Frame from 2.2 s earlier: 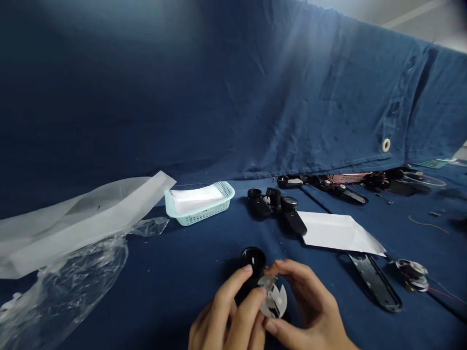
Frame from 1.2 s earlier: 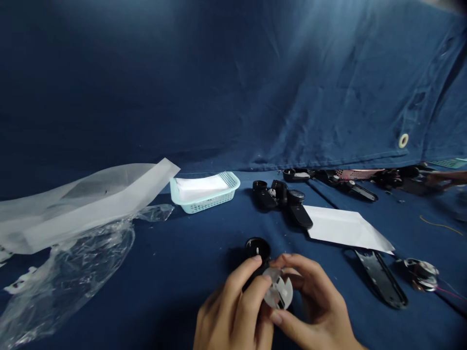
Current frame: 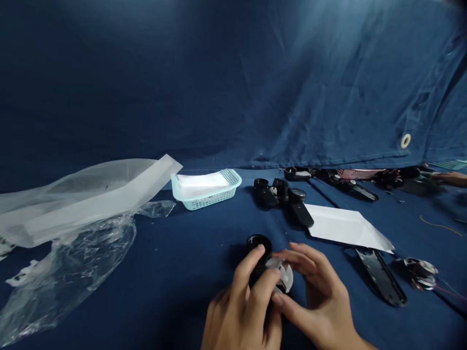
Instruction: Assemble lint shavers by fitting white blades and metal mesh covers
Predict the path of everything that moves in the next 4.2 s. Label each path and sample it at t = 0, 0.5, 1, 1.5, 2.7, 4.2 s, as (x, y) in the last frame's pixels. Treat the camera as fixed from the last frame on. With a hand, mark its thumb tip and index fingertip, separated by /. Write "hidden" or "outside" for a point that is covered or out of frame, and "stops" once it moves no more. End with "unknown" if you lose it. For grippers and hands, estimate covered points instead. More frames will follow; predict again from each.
left hand: (257, 299)/(273, 268) (259, 298)/(278, 276) (259, 297)/(271, 269) (260, 296)/(276, 266) (258, 297)/(267, 260) (255, 295)/(277, 263)
right hand: (275, 294)/(292, 247) (277, 292)/(293, 249) (276, 293)/(294, 248) (275, 293)/(292, 249) (274, 294)/(284, 252) (274, 305)/(278, 254)

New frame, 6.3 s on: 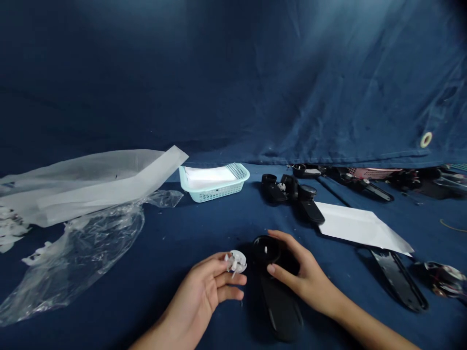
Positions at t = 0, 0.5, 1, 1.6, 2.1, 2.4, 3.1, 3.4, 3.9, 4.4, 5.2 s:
white blade rotor: (236, 262) (242, 262) (238, 261) (255, 288) (257, 289) (258, 289) (258, 293) (255, 287) (260, 290) (266, 298) (262, 301)
black lint shaver body: (274, 278) (274, 277) (264, 300) (261, 307) (261, 310) (260, 311) (262, 316) (261, 312) (260, 314) (262, 318) (261, 323)
left hand: (232, 262)/(237, 258) (246, 269)/(247, 263) (238, 266)/(242, 254) (237, 294)/(257, 283) (240, 295)/(257, 281) (242, 296)/(258, 280) (252, 303)/(267, 289) (249, 297)/(262, 291) (242, 299)/(271, 289) (238, 318)/(268, 294) (232, 300)/(260, 301)
right hand: (270, 266)/(268, 234) (270, 265)/(269, 234) (267, 310)/(265, 253) (267, 334)/(266, 262) (268, 336)/(264, 266) (267, 337)/(265, 265) (266, 333)/(263, 266) (264, 336)/(261, 267) (268, 333)/(264, 267) (266, 334)/(265, 267) (270, 342)/(265, 271)

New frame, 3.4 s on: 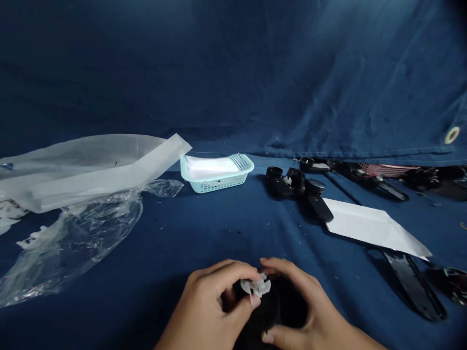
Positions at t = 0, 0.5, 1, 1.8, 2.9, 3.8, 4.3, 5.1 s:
white blade rotor: (256, 286) (262, 291) (268, 299) (263, 302) (262, 303) stops
black lint shaver body: (262, 316) (261, 317) (264, 323) (262, 328) (261, 329) (260, 331) stops
left hand: (249, 296)/(264, 290) (242, 300)/(273, 290) (236, 319)/(270, 295) (230, 300)/(260, 301) (225, 307)/(273, 299) (234, 316)/(274, 318) (224, 292)/(259, 296) (233, 313)/(270, 303)
right hand: (264, 337)/(264, 265) (268, 334)/(266, 264) (266, 335)/(268, 265) (270, 343)/(267, 269) (266, 342)/(271, 263) (265, 341)/(271, 262) (267, 338)/(270, 261) (268, 341)/(271, 273)

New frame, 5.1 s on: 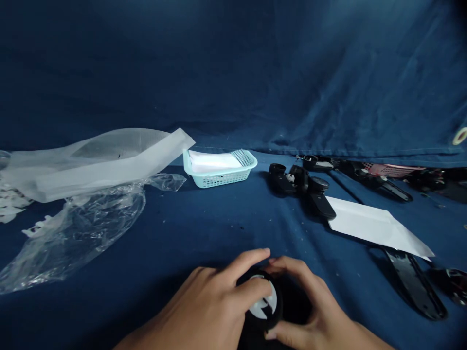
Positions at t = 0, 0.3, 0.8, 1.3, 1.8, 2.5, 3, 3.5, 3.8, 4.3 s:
left hand: (235, 305)/(272, 296) (244, 309)/(270, 316) (227, 292)/(261, 295) (231, 310)/(266, 317) (221, 302)/(266, 293) (226, 311)/(270, 297) (237, 310)/(270, 295) (248, 312)/(276, 327) (223, 301)/(257, 294) (235, 310)/(274, 312)
right hand: (269, 332)/(274, 267) (267, 337)/(274, 264) (269, 335)/(275, 260) (268, 339)/(276, 261) (269, 337)/(275, 260) (266, 337)/(275, 257) (267, 337)/(276, 258) (267, 339)/(274, 258) (266, 336)/(272, 256) (267, 342)/(272, 259)

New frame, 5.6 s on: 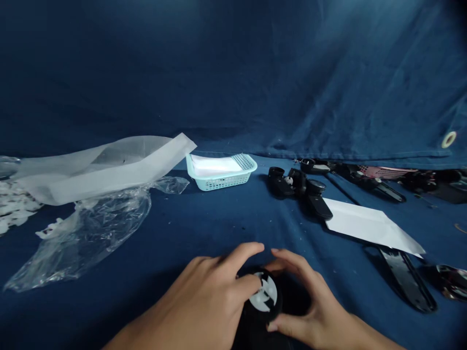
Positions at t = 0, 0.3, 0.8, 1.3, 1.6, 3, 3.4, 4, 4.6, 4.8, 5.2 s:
black lint shaver body: (260, 319) (260, 319) (261, 319) (260, 319) (260, 318) (257, 315) (259, 323) (259, 328) (260, 317) (259, 316) (261, 326)
left hand: (230, 293)/(260, 292) (238, 305)/(274, 298) (228, 297)/(257, 306) (244, 308)/(275, 312) (228, 287)/(262, 290) unknown
right hand: (270, 331)/(274, 253) (269, 331)/(274, 254) (270, 330)/(275, 254) (268, 332)/(274, 254) (269, 331)/(275, 253) (272, 323)/(268, 261) (274, 325)/(266, 300) (274, 323)/(266, 309) (280, 304)/(267, 303) (275, 303)/(256, 304) (265, 330)/(248, 298)

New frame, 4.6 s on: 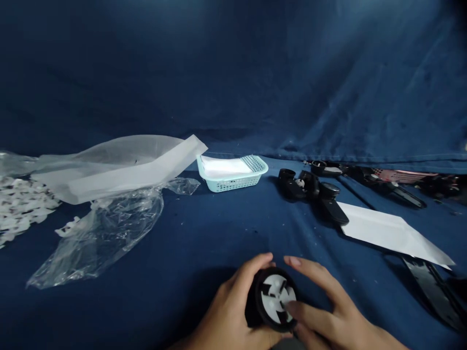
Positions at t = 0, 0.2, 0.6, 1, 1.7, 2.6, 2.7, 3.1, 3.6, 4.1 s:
white blade rotor: (278, 298) (279, 294) (282, 305) (280, 297) (272, 284) (271, 282) (271, 282) (271, 278) (272, 279) (273, 284)
black lint shaver body: (281, 325) (280, 324) (284, 335) (285, 327) (279, 318) stops
left hand: (287, 336)/(272, 259) (276, 317)/(274, 265) (261, 314)/(275, 268) (263, 311)/(276, 264) (272, 305)/(266, 258) (274, 303)/(264, 256) (273, 303)/(264, 257) (265, 302)/(264, 257) (271, 300)/(266, 256) (285, 316)/(268, 260)
right hand: (302, 312)/(288, 310) (296, 310)/(277, 311) (290, 339)/(270, 304) (293, 349)/(279, 292) (288, 322)/(278, 284) (281, 309)/(271, 268) (289, 307)/(277, 274) (284, 339)/(266, 288) (285, 301)/(276, 280) (283, 319)/(266, 277)

